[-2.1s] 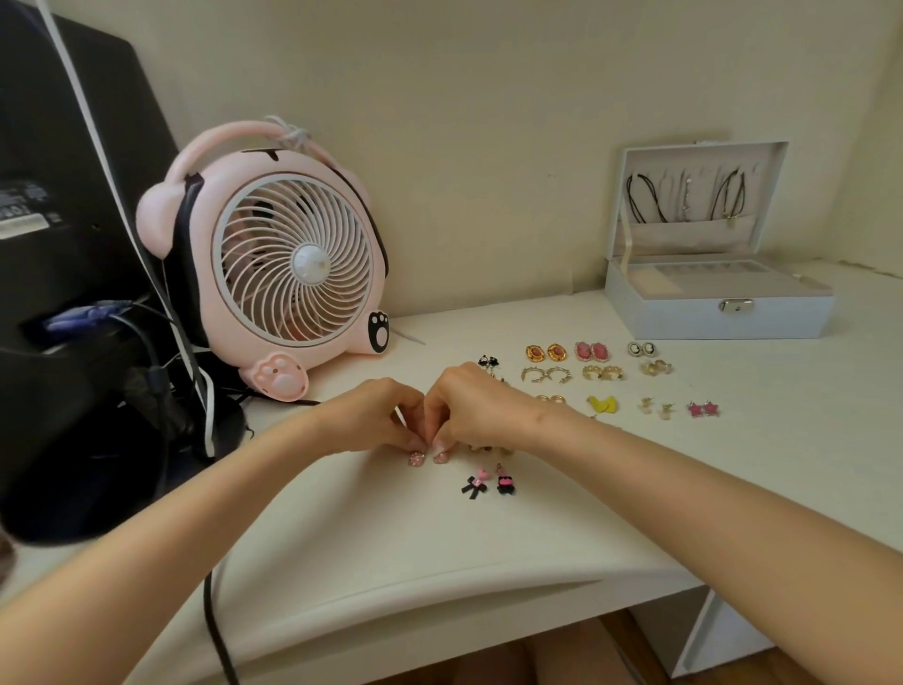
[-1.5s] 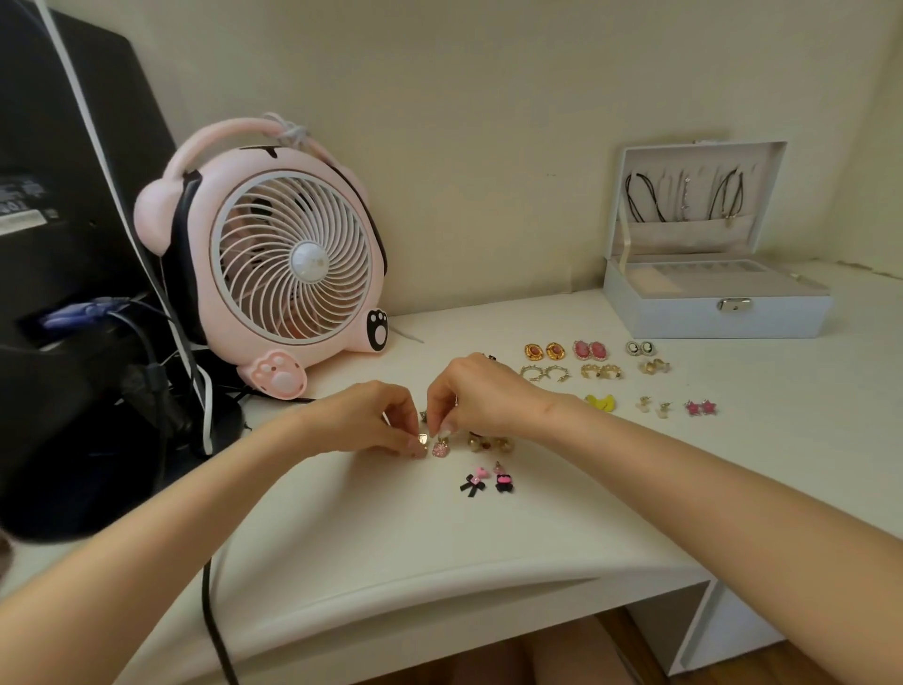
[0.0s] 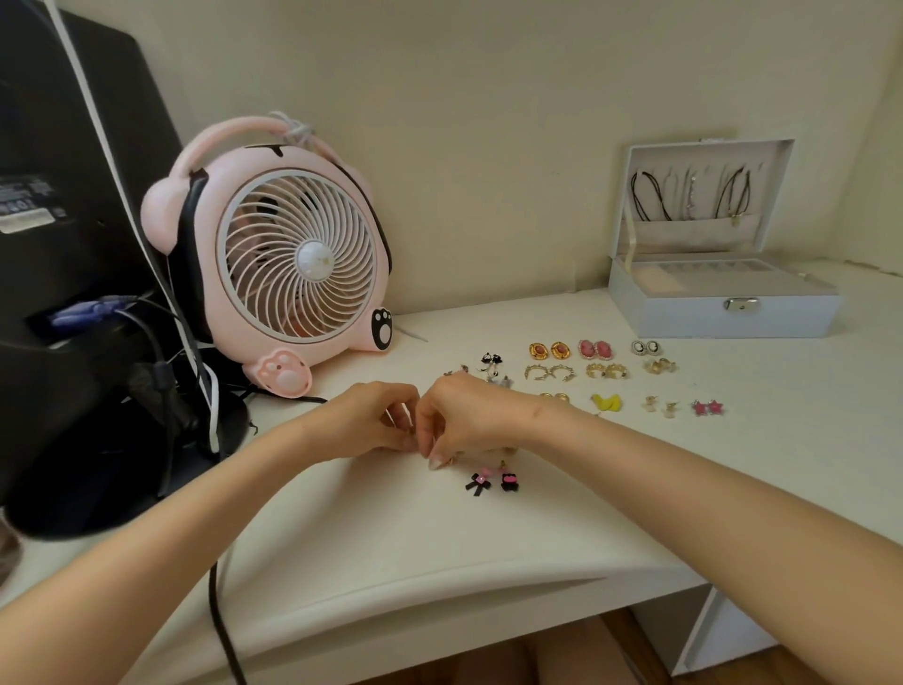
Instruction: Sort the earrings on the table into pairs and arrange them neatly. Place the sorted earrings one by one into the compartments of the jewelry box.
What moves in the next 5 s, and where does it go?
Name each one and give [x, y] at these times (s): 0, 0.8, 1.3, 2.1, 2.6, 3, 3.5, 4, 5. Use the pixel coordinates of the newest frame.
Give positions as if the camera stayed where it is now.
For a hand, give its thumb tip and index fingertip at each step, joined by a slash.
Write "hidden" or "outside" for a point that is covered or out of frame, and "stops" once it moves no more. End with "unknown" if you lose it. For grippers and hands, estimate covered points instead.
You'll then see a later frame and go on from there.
white jewelry box: [714, 258] [714, 258] [714, 258] [714, 258] [714, 258] [714, 258] [711, 252] [705, 258] [862, 305]
pink drop earring: hidden [431, 432] [435, 458] [444, 447] stops
left hand: [419, 444]/[418, 431] [423, 435]/[423, 434] [419, 438]/[427, 434] [424, 416]/[431, 419] [572, 369]/[574, 365] [656, 309]/[655, 281] [658, 306]/[643, 295] [640, 311]/[629, 299] [795, 374]/[766, 345]
right hand: [427, 468]/[422, 456] [428, 431]/[426, 424] [428, 454]/[430, 455] [437, 396]/[452, 397] [596, 365]/[612, 373] [716, 309]/[715, 285] [725, 317]/[748, 297] [711, 319]/[738, 298] outside

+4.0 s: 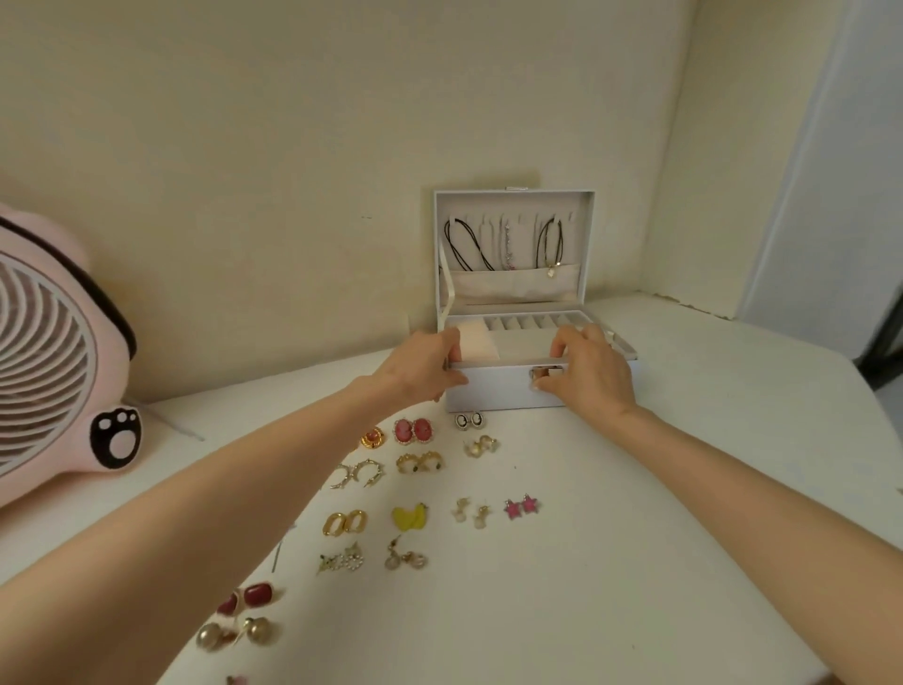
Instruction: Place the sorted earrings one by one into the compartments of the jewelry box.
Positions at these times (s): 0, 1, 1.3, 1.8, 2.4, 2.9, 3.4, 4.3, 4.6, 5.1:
white jewelry box: [523, 314] [658, 371] [679, 418] [689, 447] [700, 430] stops
round orange earring: [345, 441] [345, 441] [345, 441] [345, 441] [345, 441] [345, 441] [458, 434] [745, 416] [738, 415] [794, 423]
round orange earring: [372, 438] [372, 438] [372, 438] [372, 438] [372, 438] [372, 438] [366, 436] [819, 422] [793, 435] [802, 452]
left hand: [463, 376]/[450, 364] [601, 460]/[573, 426] [610, 532]/[579, 495] [588, 576]/[561, 535] [535, 651]/[579, 602] [370, 416]/[350, 412] [371, 440]/[350, 424] [768, 433]/[736, 410] [767, 429]/[726, 407] [815, 442]/[784, 414]
right hand: [534, 380]/[557, 356] [699, 479]/[726, 440] [719, 563]/[764, 515] [722, 644]/[748, 580] [764, 610]/[782, 563] [412, 446]/[413, 438] [370, 434]/[358, 416] [812, 428]/[796, 407] [773, 445]/[766, 430] [788, 394]/[780, 392]

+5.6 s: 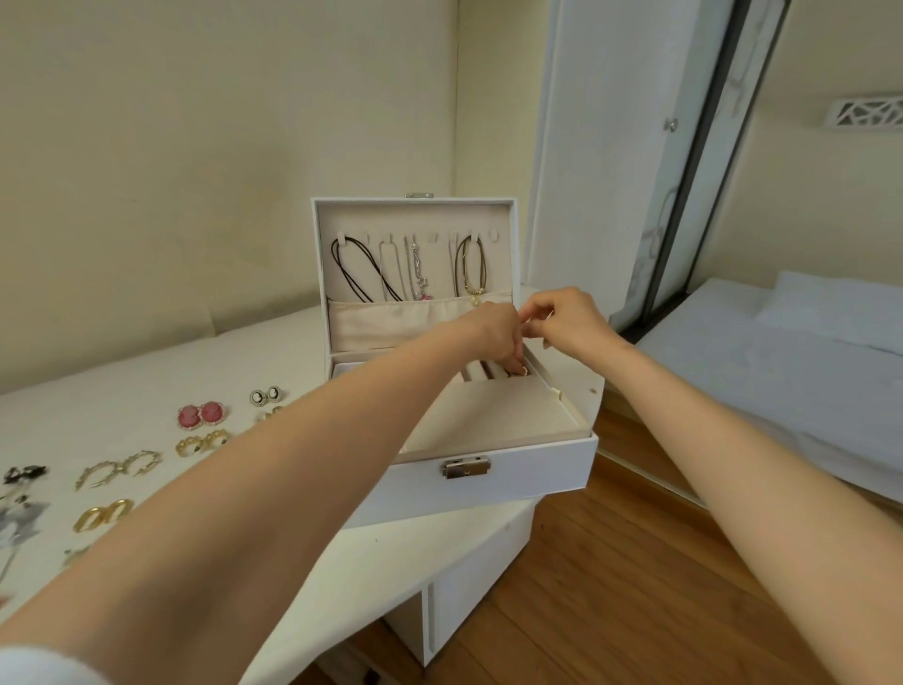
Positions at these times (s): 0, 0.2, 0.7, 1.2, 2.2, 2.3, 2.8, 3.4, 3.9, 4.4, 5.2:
pink oval earring: [189, 417] [189, 417] [189, 417] [189, 417] [248, 342] [299, 331] [365, 342] [387, 338] [407, 369] stops
pink oval earring: [212, 411] [212, 411] [212, 411] [212, 411] [291, 333] [342, 321] [409, 373] stops
left hand: [519, 368]/[516, 360] [514, 348]/[514, 346] [441, 288]/[432, 274] [165, 392]/[158, 384] [254, 331]/[251, 325] [305, 322]/[302, 319] [369, 339]/[365, 332] [390, 336]/[387, 317] [357, 322]/[368, 325] [344, 322]/[350, 319] [220, 442]/[208, 433]
right hand: [524, 328]/[514, 325] [527, 325]/[513, 324] [460, 316]/[450, 315] [190, 390]/[187, 382] [287, 337]/[284, 332] [339, 322]/[336, 317] [405, 381]/[410, 366] [400, 328]/[395, 312] [404, 364]/[419, 355] [408, 340]/[411, 332] [258, 380]/[248, 384]

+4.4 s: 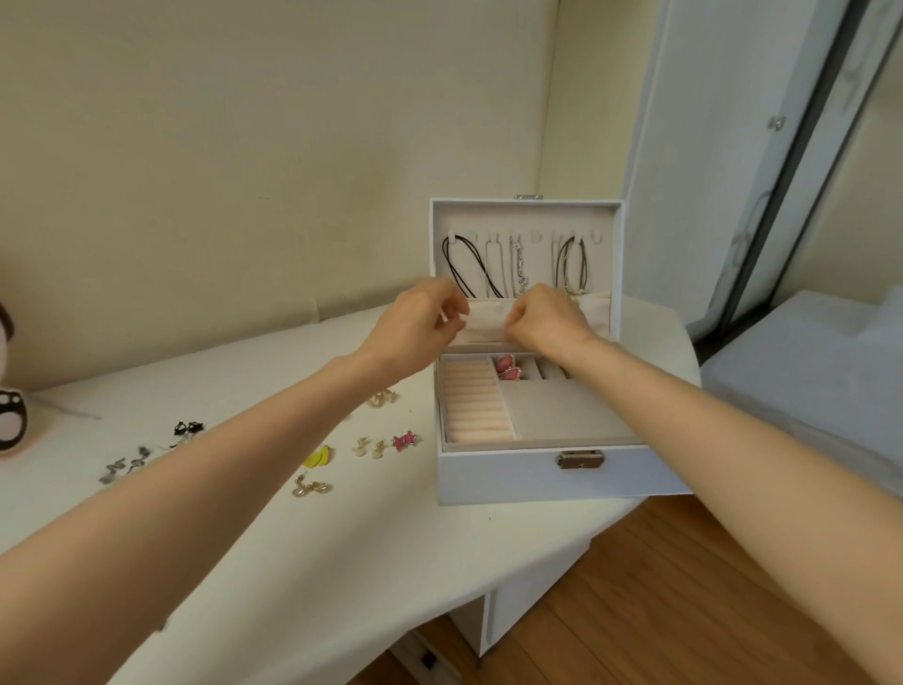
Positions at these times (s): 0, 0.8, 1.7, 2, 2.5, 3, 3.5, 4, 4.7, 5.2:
chunky gold hoop earring: hidden hidden [357, 342] [487, 339] [535, 347] [524, 362] stops
chunky gold hoop earring: [335, 413] [335, 413] [392, 339] [518, 335] [556, 327] [552, 335] [543, 367] [535, 367] stops
left hand: [458, 315]/[463, 313] [336, 417]/[326, 408] [356, 335]/[359, 334] [481, 335]/[485, 335] [528, 348]/[532, 339] [525, 353]/[534, 349] [518, 348]/[529, 344] [477, 326]/[485, 314] [316, 409]/[310, 411] [288, 388]/[278, 386]
right hand: [508, 336]/[510, 328] [381, 364]/[371, 366] [394, 335]/[388, 331] [521, 340]/[513, 329] [567, 327]/[557, 319] [563, 332]/[552, 327] [548, 366]/[538, 358] [555, 360]/[536, 362] [544, 367]/[532, 367] [539, 350]/[527, 351]

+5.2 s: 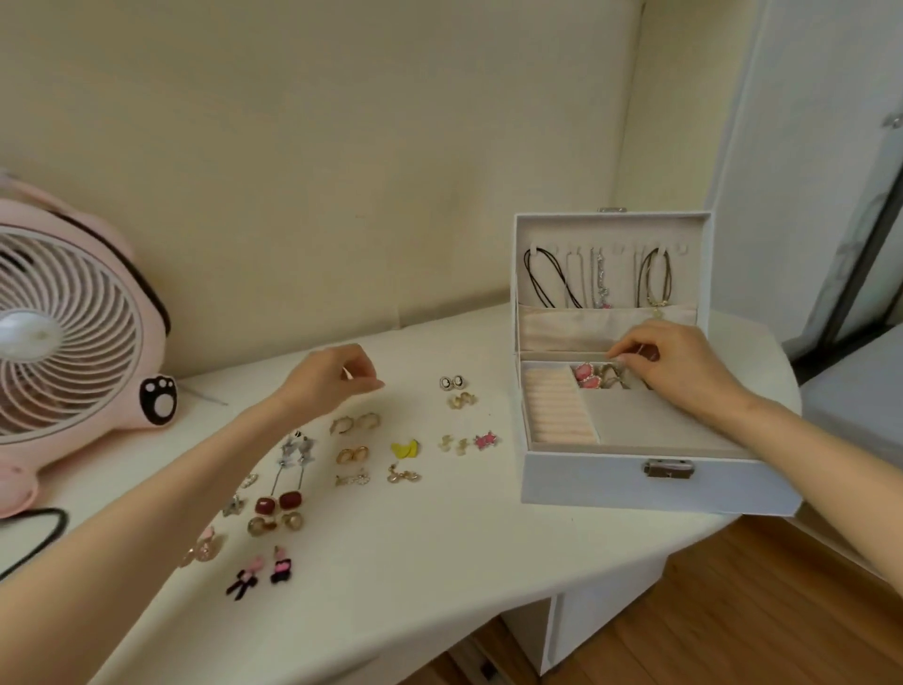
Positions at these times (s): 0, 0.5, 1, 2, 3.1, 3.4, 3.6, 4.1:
thin twisted gold hoop earring: [341, 425] [347, 419] [353, 413] [562, 379] [628, 362] [638, 352] [637, 372] [640, 364]
thin twisted gold hoop earring: [368, 421] [368, 421] [371, 416] [634, 374] [645, 375] stops
left hand: [381, 386]/[373, 383] [357, 432]/[344, 412] [360, 411]/[340, 401] [560, 371]/[552, 373] [637, 356]/[632, 352] [638, 352]/[632, 344] [634, 367]/[633, 362] [632, 352]/[632, 351]
right hand: [621, 360]/[608, 360] [381, 387]/[371, 381] [375, 415]/[373, 400] [635, 369]/[617, 366] [636, 359]/[631, 341] [663, 341]/[657, 334] [667, 330]/[660, 326] [665, 339]/[660, 339]

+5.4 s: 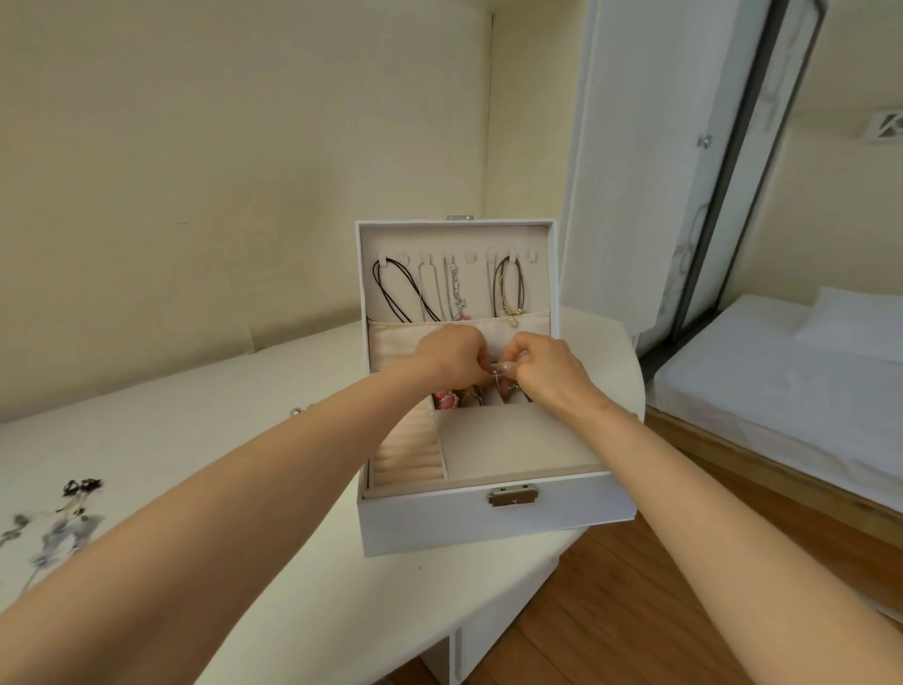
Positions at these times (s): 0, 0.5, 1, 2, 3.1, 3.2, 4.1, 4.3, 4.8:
thin twisted gold hoop earring: [494, 376] [482, 393] stops
thin twisted gold hoop earring: [504, 381] [491, 388] [488, 390] [497, 393] stops
small gold earring: hidden hidden hidden hidden hidden [286, 442] [282, 440] [282, 439] [319, 383]
small gold earring: hidden hidden hidden hidden hidden [301, 437] [315, 440] [318, 441] [366, 348]
left hand: [490, 375]/[485, 368] [446, 354]/[453, 354] [434, 373]/[471, 369] [427, 362]/[454, 342] [167, 466]/[163, 468] [165, 465]/[162, 471] [305, 437]/[293, 429] [289, 440]/[277, 435] [327, 384]/[318, 386]
right hand: [502, 365]/[499, 366] [498, 386]/[490, 384] [492, 387]/[489, 390] [502, 357]/[486, 359] [252, 444]/[249, 447] [282, 416]/[275, 420] [319, 428]/[313, 417] [318, 446]/[321, 426] [372, 358]/[365, 349]

